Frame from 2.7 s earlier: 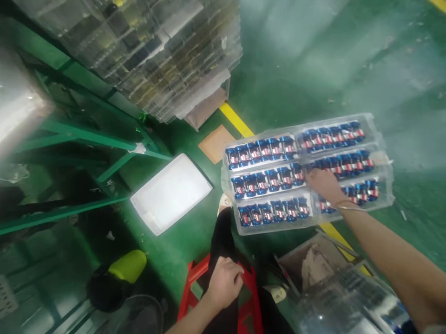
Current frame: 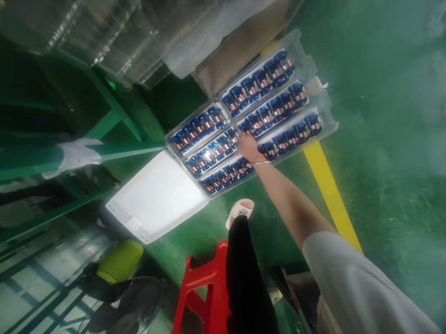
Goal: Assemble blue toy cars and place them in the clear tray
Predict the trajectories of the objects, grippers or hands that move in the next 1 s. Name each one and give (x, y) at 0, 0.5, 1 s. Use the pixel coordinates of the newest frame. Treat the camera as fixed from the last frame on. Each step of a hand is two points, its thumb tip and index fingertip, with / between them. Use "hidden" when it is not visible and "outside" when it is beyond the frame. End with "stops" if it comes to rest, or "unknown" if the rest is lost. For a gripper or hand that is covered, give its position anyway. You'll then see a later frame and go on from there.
right hand: (241, 143)/(240, 137) (262, 270)/(263, 271) unknown

